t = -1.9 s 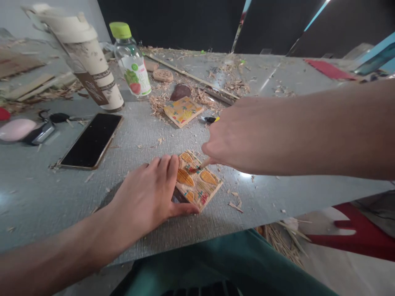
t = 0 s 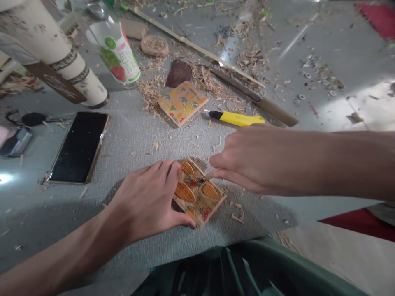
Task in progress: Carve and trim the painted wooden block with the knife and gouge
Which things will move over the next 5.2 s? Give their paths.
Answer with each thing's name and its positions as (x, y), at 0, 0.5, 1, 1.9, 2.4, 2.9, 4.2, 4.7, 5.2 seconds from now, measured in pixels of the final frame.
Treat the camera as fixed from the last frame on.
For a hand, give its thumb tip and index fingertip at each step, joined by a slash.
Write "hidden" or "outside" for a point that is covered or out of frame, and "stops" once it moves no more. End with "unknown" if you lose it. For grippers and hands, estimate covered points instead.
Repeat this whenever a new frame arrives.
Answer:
small wooden-handled gouge: (212, 174) (213, 172) (214, 173) (217, 180) (219, 180) (230, 117) (233, 117) (228, 122) (229, 180)
left hand: (191, 221)/(176, 179) (189, 220)/(176, 180) (189, 220)/(175, 181) (192, 217)/(173, 181) (192, 218)/(173, 177) (194, 200)/(203, 183) (170, 156)/(165, 166) (200, 193)/(190, 160) (196, 201)/(197, 162)
right hand: (221, 172)/(240, 178) (215, 169)/(240, 175) (215, 171)/(241, 176) (220, 175)/(243, 188) (219, 179)/(244, 189) (235, 116)/(234, 138) (237, 118)/(235, 138) (229, 123)/(229, 140) (229, 185)/(255, 189)

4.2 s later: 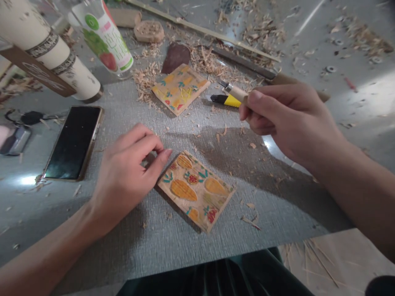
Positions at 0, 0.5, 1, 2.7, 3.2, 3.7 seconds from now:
wooden block painted with carrots: (196, 191) (197, 189) (199, 190) (198, 192) (200, 193) (202, 202)
small wooden-handled gouge: (239, 94) (233, 102) (236, 173) hidden (210, 177) hidden
left hand: (165, 148)/(159, 159) (202, 190)/(188, 152) (199, 200)/(197, 154) (191, 216)/(198, 161) (200, 223)/(202, 165) (216, 183)/(213, 170)
right hand: (243, 94)/(243, 122) (233, 102)/(235, 125) (236, 179)/(272, 185) unknown

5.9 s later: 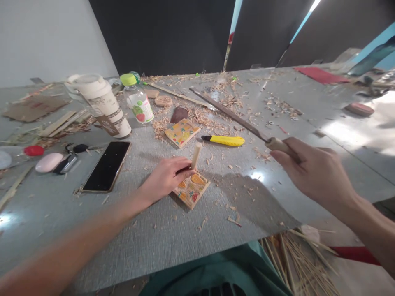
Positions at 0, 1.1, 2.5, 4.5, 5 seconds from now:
small wooden-handled gouge: (196, 156) (192, 171) (198, 169) (200, 168) (201, 165)
long wooden-handled knife: (254, 132) (241, 132) stops
left hand: (196, 169)/(189, 179) (196, 190)/(178, 161) (195, 189)/(181, 161) (193, 218)/(187, 160) (191, 217)/(183, 160)
right hand: (272, 149)/(285, 158) (203, 154)/(212, 169) (202, 165)/(217, 160) (200, 166)/(217, 166) (200, 166)/(219, 163)

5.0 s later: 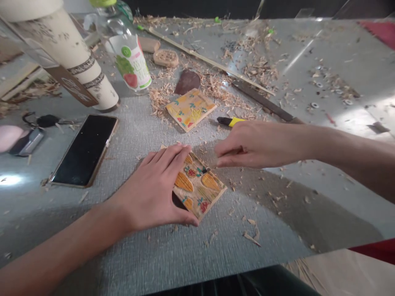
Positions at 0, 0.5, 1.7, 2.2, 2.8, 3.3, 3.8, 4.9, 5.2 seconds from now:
wooden block painted with carrots: (197, 185) (191, 198) (206, 200) (205, 201) (203, 201) (204, 200) (203, 198) (201, 197) (193, 204)
small wooden-handled gouge: (215, 163) (233, 168) (235, 151) (233, 151) (233, 151) (232, 152) (230, 153) (224, 164) (225, 166)
left hand: (194, 222)/(189, 150) (174, 221)/(191, 169) (191, 189)/(192, 193) (189, 180)/(194, 182) (183, 171)/(194, 174) (200, 218)/(196, 174) (202, 221)/(196, 175) (187, 228)/(186, 184) (170, 208)/(195, 178)
right hand: (215, 165)/(242, 162) (237, 171)/(248, 181) (224, 159)/(236, 168) (223, 159)/(231, 167) (223, 160)/(230, 168) (223, 159)/(231, 168) (223, 159)/(229, 169) (222, 167)/(222, 169) (222, 170)/(223, 171)

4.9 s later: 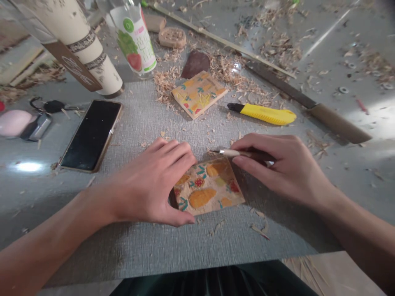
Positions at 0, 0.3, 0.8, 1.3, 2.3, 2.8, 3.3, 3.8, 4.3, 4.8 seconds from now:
wooden block painted with carrots: (207, 187) (199, 192) (200, 191) (193, 190) (200, 142) (194, 147) (193, 150) (194, 153) (196, 155) (194, 158)
small wooden-handled gouge: (235, 153) (236, 155) (246, 138) (239, 144) hidden hidden hidden hidden hidden hidden
yellow utility knife: (264, 113) (264, 113) (264, 113) (254, 113) (250, 141) (238, 151) (238, 155) (237, 158) (237, 156) (233, 157)
left hand: (192, 216)/(192, 172) (175, 196)/(202, 166) (177, 201)/(192, 161) (171, 196)/(183, 162) (201, 150)/(184, 128) (213, 156)/(186, 131) (216, 162)/(185, 133) (216, 161)/(184, 134) (216, 160)/(186, 136) (211, 159)/(183, 139)
right hand: (232, 156)/(231, 158) (232, 159)/(232, 160) (242, 140)/(242, 143) (250, 128)/(249, 112) (238, 144)/(230, 115) (229, 156)/(221, 133) (234, 156)/(225, 129) (233, 155)/(226, 134) (233, 154)/(225, 138) (227, 153)/(222, 137)

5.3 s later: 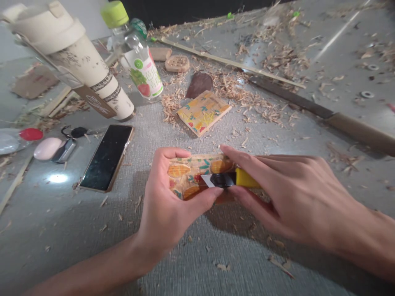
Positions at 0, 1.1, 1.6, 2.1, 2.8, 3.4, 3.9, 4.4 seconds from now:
left hand: (223, 187)/(188, 159) (224, 189)/(187, 162) (223, 190)/(190, 162) (229, 190)/(194, 164) (220, 182)/(191, 163) (216, 181)/(185, 161) stops
right hand: (236, 179)/(227, 152) (241, 179)/(227, 151) (240, 180)/(227, 151) (243, 182)/(229, 154) (234, 180)/(226, 159) (230, 177)/(225, 154) (239, 179)/(244, 184) (240, 176)/(252, 188)

